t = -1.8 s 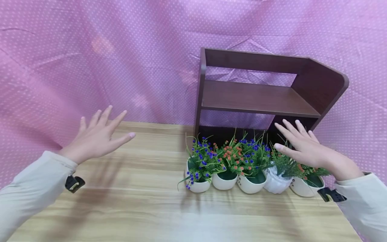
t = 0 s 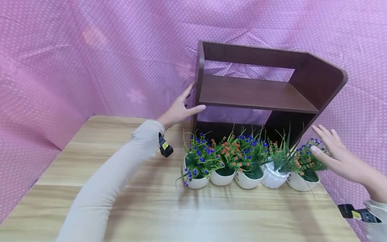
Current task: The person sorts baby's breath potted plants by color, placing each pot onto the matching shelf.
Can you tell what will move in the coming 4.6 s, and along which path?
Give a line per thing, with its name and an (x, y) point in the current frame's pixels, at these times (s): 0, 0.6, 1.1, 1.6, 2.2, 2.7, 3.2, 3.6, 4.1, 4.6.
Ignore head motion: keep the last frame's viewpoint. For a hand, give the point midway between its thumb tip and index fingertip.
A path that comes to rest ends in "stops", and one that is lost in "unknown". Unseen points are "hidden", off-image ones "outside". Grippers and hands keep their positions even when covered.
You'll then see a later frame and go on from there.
right hand: (310, 136) (322, 139) (337, 144) (341, 160) (333, 171) (324, 175) (311, 175) (305, 173) (303, 172) (307, 174)

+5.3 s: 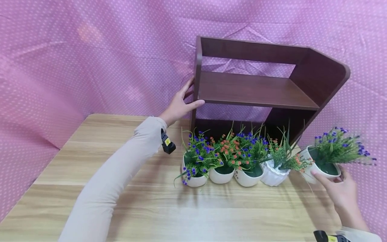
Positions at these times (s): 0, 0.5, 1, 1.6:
purple baby's breath in white pot: (327, 161) (335, 147) (339, 133) (329, 114)
right hand: (322, 167) (331, 156) (336, 144) (325, 126)

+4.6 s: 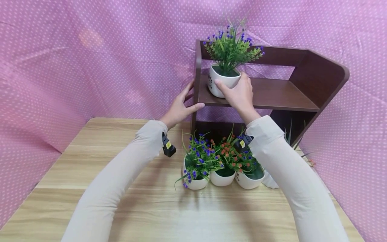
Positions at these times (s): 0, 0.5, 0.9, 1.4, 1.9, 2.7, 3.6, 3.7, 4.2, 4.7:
right hand: (225, 76) (226, 79) (230, 77) (242, 81) (251, 89) (271, 119) (269, 149) (270, 152) (267, 163) (262, 173)

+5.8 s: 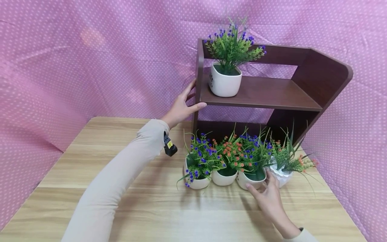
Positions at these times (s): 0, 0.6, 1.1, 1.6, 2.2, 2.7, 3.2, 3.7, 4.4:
purple baby's breath with long leaves in white pot: (253, 167) (253, 167) (254, 170) (254, 170) (263, 165) (274, 155) (281, 145) (287, 136) (293, 109)
right hand: (256, 176) (254, 174) (255, 177) (254, 176) (264, 172) (275, 161) (283, 151) (289, 144) (293, 120)

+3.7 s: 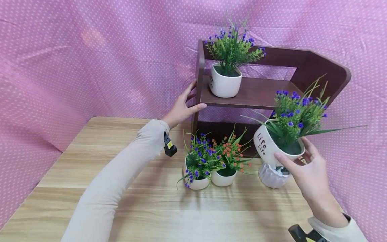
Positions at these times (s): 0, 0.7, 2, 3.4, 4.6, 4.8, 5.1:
purple baby's breath with long leaves in white pot: (286, 136) (292, 109) (277, 73) (265, 70) stops
right hand: (288, 144) (292, 120) (275, 82) (263, 76) (270, 77) (276, 77) (278, 82)

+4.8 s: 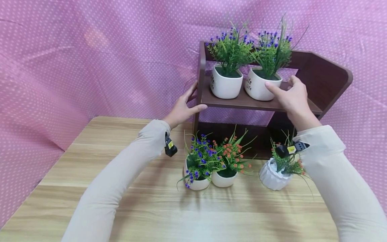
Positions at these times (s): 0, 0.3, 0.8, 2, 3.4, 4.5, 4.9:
right hand: (277, 78) (280, 83) (278, 93) (246, 133) (216, 169) (220, 181) (213, 185)

